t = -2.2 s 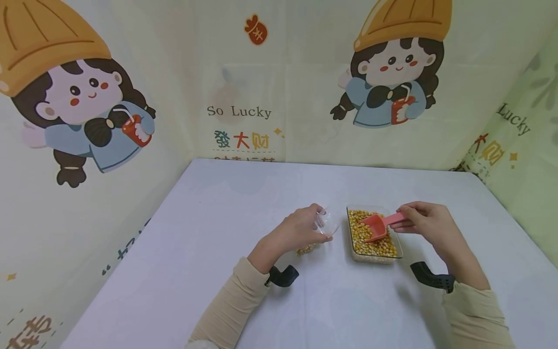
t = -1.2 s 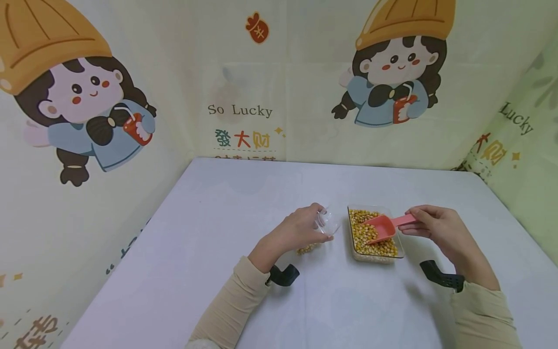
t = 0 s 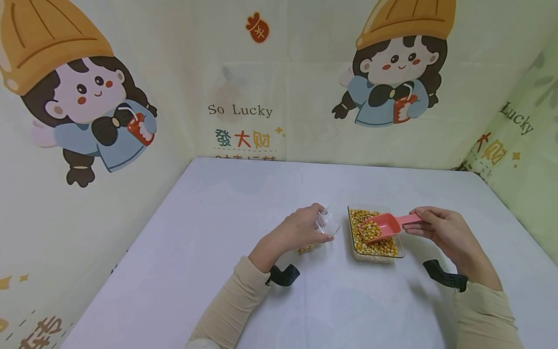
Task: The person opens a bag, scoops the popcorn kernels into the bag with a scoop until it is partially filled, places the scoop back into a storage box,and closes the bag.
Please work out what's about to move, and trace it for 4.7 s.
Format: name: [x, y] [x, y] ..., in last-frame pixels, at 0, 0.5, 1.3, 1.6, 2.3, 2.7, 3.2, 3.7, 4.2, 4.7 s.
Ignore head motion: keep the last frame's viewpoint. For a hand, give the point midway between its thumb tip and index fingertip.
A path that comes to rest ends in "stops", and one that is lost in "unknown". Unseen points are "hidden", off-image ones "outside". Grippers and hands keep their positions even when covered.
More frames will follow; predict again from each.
pink plastic scoop: [391, 225] [392, 222] [391, 219] [389, 218] [380, 216] [369, 216] [364, 217] [363, 218] [365, 219] [374, 215]
right hand: [416, 213] [419, 211] [419, 207] [417, 204] [408, 202] [399, 203] [391, 204] [387, 205] [391, 207] [402, 203]

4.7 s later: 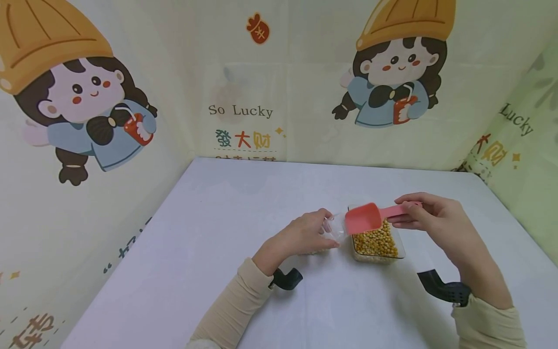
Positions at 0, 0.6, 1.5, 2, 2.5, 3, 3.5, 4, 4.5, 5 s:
pink plastic scoop: [374, 216] [381, 214] [391, 223] [396, 228] [402, 229] [407, 229] [401, 231] [393, 232] [390, 231] [388, 230]
right hand: [402, 204] [413, 202] [419, 208] [420, 212] [424, 213] [426, 213] [418, 217] [410, 216] stops

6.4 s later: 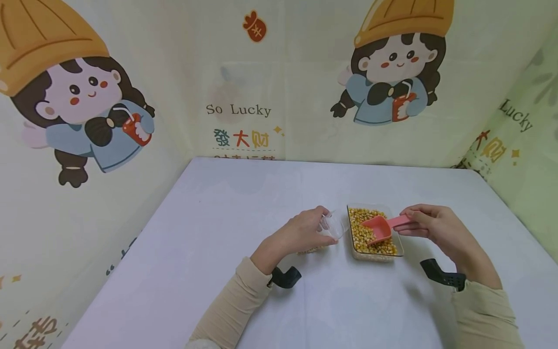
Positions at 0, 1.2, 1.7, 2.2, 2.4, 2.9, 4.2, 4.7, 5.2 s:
pink plastic scoop: [385, 227] [388, 226] [389, 226] [390, 222] [391, 220] [388, 214] [365, 214] stops
right hand: [407, 213] [410, 215] [412, 215] [416, 213] [418, 211] [416, 203] [391, 203] stops

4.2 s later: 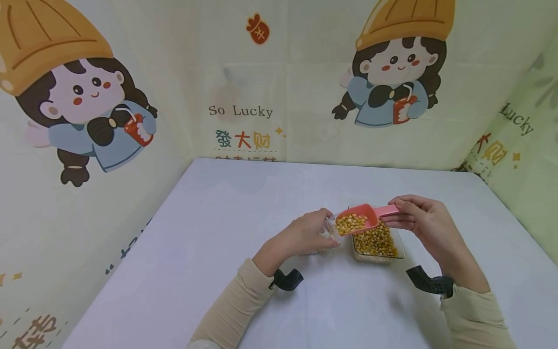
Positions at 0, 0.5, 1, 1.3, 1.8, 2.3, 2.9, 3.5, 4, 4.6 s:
pink plastic scoop: [367, 216] [365, 216] [365, 217] [364, 218] [370, 216] [379, 212] [385, 210] [389, 209] [392, 210] [396, 211]
right hand: [394, 205] [391, 204] [391, 203] [390, 204] [398, 203] [410, 199] [416, 197] [419, 198] [422, 198] [423, 200]

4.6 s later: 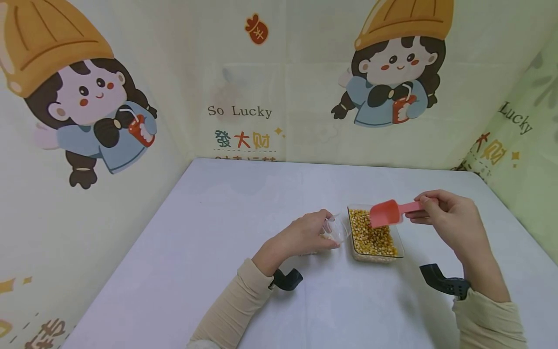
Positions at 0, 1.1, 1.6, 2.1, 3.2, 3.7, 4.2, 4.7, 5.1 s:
pink plastic scoop: [394, 211] [395, 214] [392, 216] [387, 218] [386, 222] [384, 223] stops
right hand: [421, 200] [417, 202] [413, 203] [407, 206] [406, 208] stops

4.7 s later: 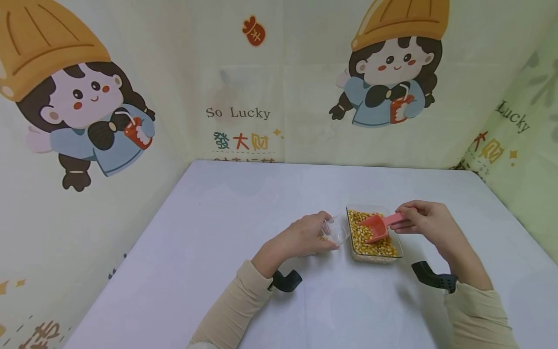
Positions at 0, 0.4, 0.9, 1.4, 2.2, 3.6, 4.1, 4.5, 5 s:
right hand: [401, 210] [402, 210] [401, 210] [400, 210] [400, 212] [408, 212] [412, 211] [414, 210] [408, 210]

